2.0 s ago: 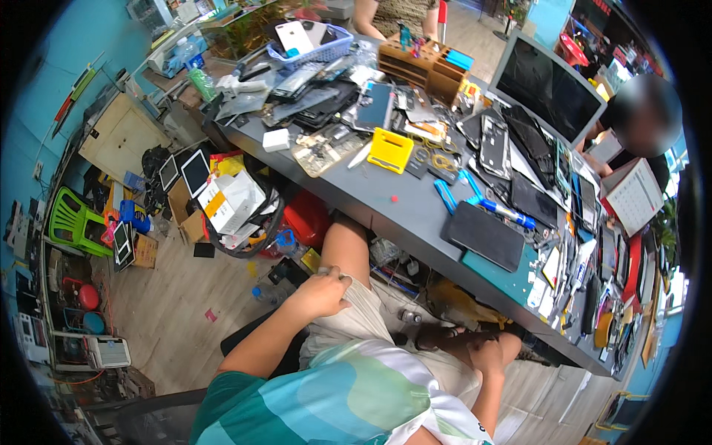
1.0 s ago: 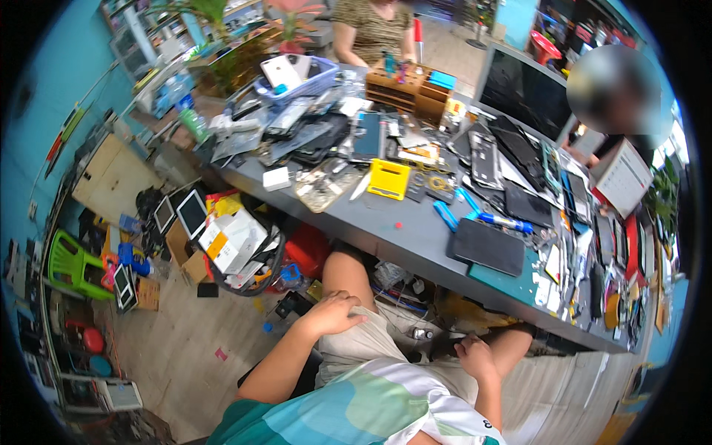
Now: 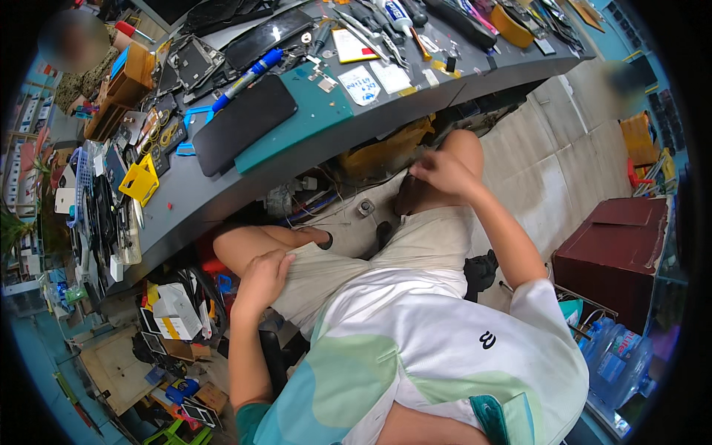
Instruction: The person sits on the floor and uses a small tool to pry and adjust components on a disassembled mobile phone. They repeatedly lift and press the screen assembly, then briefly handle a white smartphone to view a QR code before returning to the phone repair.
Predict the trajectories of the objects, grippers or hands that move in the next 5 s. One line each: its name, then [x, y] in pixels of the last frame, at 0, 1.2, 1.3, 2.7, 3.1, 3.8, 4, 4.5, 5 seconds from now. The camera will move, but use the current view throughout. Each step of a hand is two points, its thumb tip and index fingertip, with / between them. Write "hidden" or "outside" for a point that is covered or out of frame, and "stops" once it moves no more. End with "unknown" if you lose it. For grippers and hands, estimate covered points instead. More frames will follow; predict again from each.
white smartphone: hidden [355, 209] [348, 229] [351, 223] stops
left hand: [293, 258]/[283, 266] [326, 217]/[336, 215] [320, 219]/[340, 215] [323, 215]/[339, 210] [327, 218]/[335, 211] stops
right hand: [412, 169]/[419, 163] [354, 229]/[363, 188] [346, 251]/[357, 206] [351, 224]/[354, 208] stops

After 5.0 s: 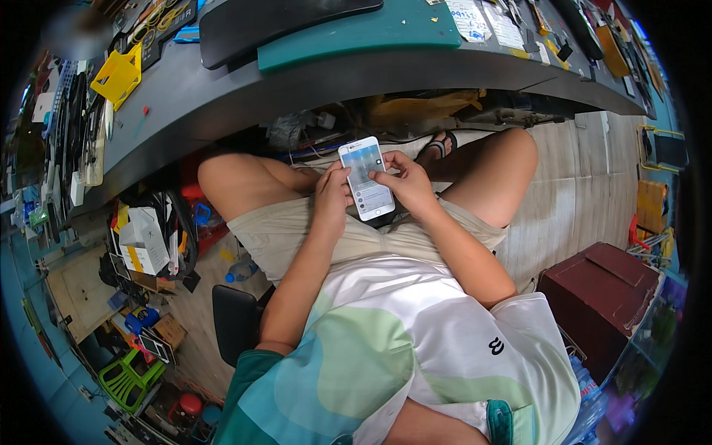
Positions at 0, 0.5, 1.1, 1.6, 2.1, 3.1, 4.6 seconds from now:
white smartphone: [367, 178] [365, 178] [362, 179] [364, 179] [371, 183] [393, 111] [386, 105]
dark gray smartphone: hidden hidden hidden hidden hidden [150, 26] [170, 10]
left hand: [345, 169]/[354, 158] [340, 164]/[353, 156] [354, 164]/[357, 158] [352, 166]/[358, 164] [352, 168]/[362, 163] [288, 163]/[284, 139] outside
right hand: [369, 175]/[374, 162] [374, 177]/[374, 160] [372, 179]/[371, 162] [373, 170]/[373, 165] [378, 160]/[383, 174] [402, 98]/[398, 99] [385, 101]/[389, 92]

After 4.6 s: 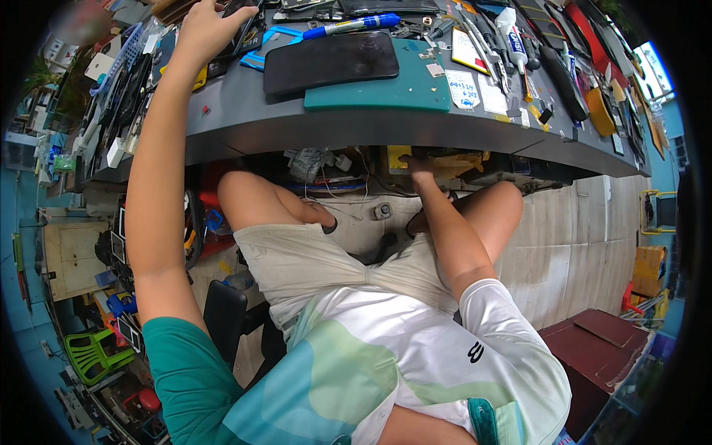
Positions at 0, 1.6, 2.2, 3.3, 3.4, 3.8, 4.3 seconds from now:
dark gray smartphone: [237, 30] [222, 32] [143, 5] [339, 247] [342, 243] [348, 242] [342, 236]
left hand: [245, 13]/outside [244, 12]/outside outside [344, 201]/[378, 203] [344, 198]/[378, 196] [349, 194]/[386, 193] [337, 189]/[379, 183]
right hand: [398, 155]/[404, 148] [409, 153]/[410, 151] [412, 159]/[403, 159] [378, 178]/[389, 181] [377, 180]/[388, 184] [383, 191]/[390, 198] [379, 200]/[387, 202]

